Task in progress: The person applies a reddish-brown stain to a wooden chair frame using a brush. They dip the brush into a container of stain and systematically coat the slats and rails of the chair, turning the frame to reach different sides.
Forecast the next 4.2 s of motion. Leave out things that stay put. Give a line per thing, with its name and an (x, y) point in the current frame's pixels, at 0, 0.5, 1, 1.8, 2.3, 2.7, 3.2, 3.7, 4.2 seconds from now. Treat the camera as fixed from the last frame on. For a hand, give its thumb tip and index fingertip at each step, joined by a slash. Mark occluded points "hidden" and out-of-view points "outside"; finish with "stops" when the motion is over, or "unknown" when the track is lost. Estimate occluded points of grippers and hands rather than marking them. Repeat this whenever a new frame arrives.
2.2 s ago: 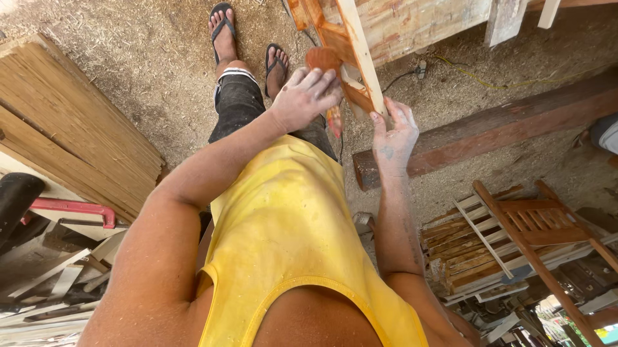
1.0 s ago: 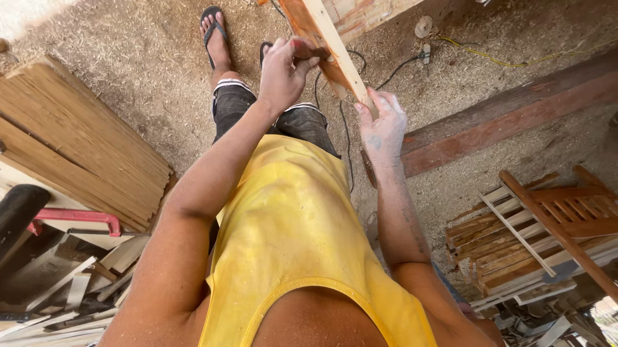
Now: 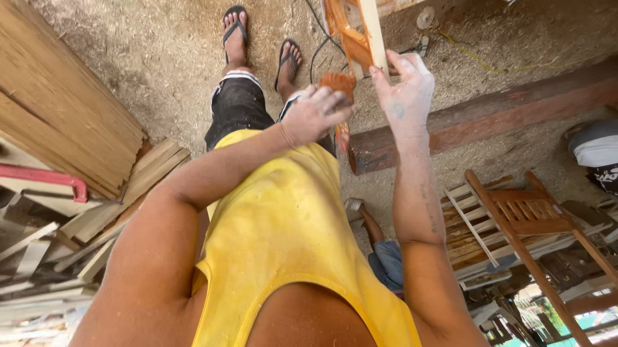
wide paintbrush: (339, 108) (362, 111) (372, 117) (374, 111) (366, 126) (356, 99) (370, 102) outside outside
slatted wooden chair frame: (357, 31) (360, 77) (370, 83) (372, 70) (376, 71) (372, 63) (384, 35) outside outside
left hand: (331, 125)/(347, 113) (364, 122)/(372, 113) (370, 133)/(372, 128) (373, 134)/(378, 128) (368, 147)/(377, 142) (352, 112)/(356, 103) (361, 111)/(368, 104) outside outside
right hand: (375, 80)/(385, 62) (375, 72)/(383, 61) (388, 66)/(400, 59) (397, 57)/(410, 41) (397, 59)/(409, 41) (391, 64)/(399, 52) (403, 59)/(411, 47) (403, 96)/(418, 87) (331, 96)/(345, 96)

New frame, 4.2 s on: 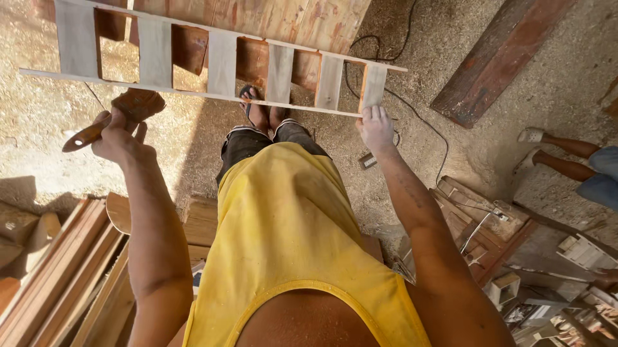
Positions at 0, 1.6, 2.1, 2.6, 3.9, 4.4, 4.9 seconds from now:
wide paintbrush: (118, 116) (172, 26) outside outside hidden hidden outside
slatted wooden chair frame: (217, 63) (183, 47) (169, 15) (193, 18) stops
left hand: (113, 112)/(104, 109) (165, 10)/(166, 14) outside outside unknown
right hand: (359, 120)/(368, 111) (279, 63)/(313, 64) (324, 13)/(362, 20) unknown

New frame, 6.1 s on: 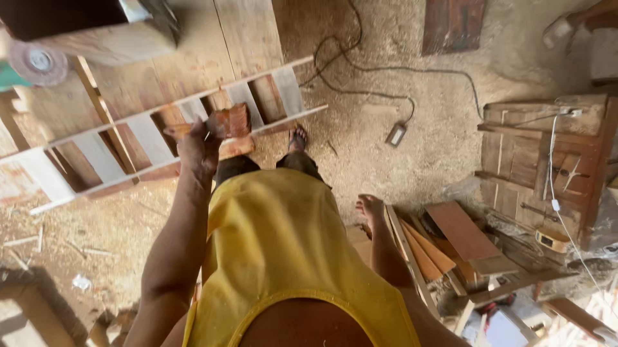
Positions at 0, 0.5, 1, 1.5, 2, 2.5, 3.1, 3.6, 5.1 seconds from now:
wide paintbrush: (212, 126) (273, 101) (287, 94) (289, 95) (298, 99) (270, 93) (244, 111) (233, 103) (194, 131)
left hand: (198, 122)/(209, 118) (281, 94)/(275, 92) (290, 101)/(297, 100) (293, 103)/(296, 90) (301, 99)/(298, 95) (280, 91)/(283, 86) (248, 113)/(248, 112) (232, 106)/(226, 99) (196, 125)/(193, 127)
right hand: (359, 195)/(360, 194) (384, 205)/(384, 204) (373, 209)/(372, 209) (372, 207)/(373, 206) (375, 207)/(373, 206) (374, 203)/(372, 202) (376, 191)/(376, 190) (374, 184)/(374, 183) (349, 192)/(350, 191)

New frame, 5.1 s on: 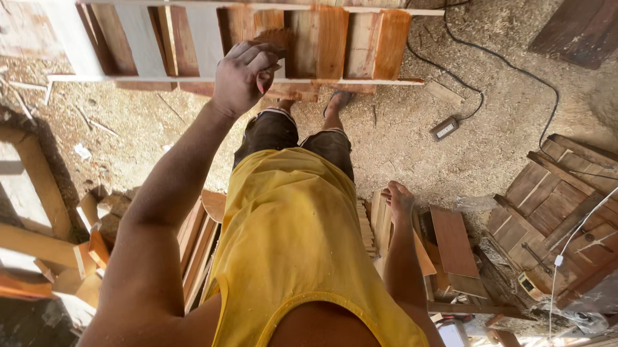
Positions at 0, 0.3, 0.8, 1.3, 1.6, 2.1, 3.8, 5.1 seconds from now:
wide paintbrush: (270, 56) (261, 74) (257, 66) (196, 39) (179, 47) (184, 44) (364, 10) (466, 19)
left hand: (275, 49)/(271, 50) (274, 71)/(269, 69) (252, 64)/(260, 62) (211, 49)/(206, 52) (196, 53)/(194, 57) (191, 48)/(192, 47) (368, 5)/(362, 1) (465, 18)/(470, 12)
right hand: (387, 178)/(387, 176) (393, 184)/(393, 182) (373, 187)/(374, 185) (371, 187)/(372, 184) (372, 183)/(374, 180) (373, 177)/(375, 174) (419, 186)/(417, 183) (433, 190)/(431, 188)

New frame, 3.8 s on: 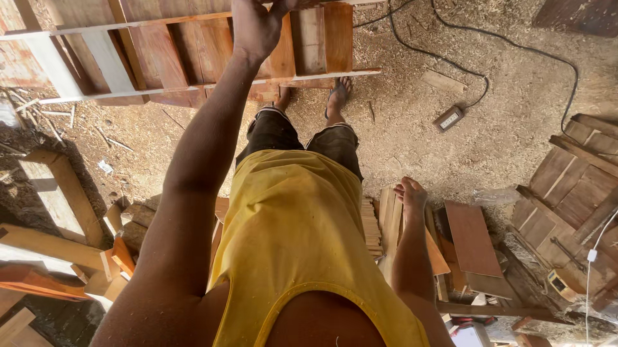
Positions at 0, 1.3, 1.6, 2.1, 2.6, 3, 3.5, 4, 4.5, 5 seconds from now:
wide paintbrush: (288, 3) outside (369, 1) (296, 99) (363, 97) (302, 125) (405, 101) (284, 125) (286, 109) (226, 139)
left hand: outside outside (372, 8)/outside (293, 96)/(284, 92) (380, 111)/(376, 100) (311, 108)/(310, 110) (399, 107)/(395, 101) (295, 112)/(293, 118) (280, 115)/(283, 120) (230, 135)/(226, 134)
right hand: (403, 180)/(403, 177) (419, 183)/(418, 181) (430, 180)/(429, 176) (455, 137)/(457, 135) (520, 127)/(518, 125) (525, 125)/(522, 122) (506, 120)/(505, 116) (503, 139)/(501, 136) (500, 126)/(500, 126) (451, 121)/(452, 121)

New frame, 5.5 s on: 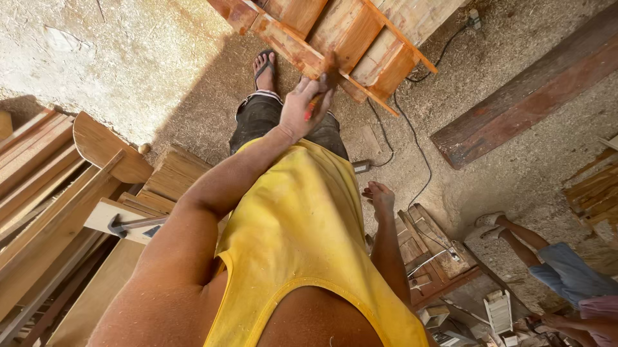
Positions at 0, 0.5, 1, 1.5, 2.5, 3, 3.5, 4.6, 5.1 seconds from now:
wide paintbrush: (323, 85) (335, 94) (301, 79) (220, 23) outside outside outside hidden hidden
left hand: (319, 89)/(314, 84) (341, 104)/(334, 102) (304, 80)/(302, 80) (228, 24)/(228, 28) outside outside outside unknown
right hand: (370, 180)/(369, 179) (392, 176)/(390, 175) (391, 179)/(388, 178) (395, 168)/(393, 167) (357, 143)/(355, 143) (344, 148)/(343, 149) (319, 153)/(319, 153) (309, 156)/(308, 157) (316, 149)/(316, 149)

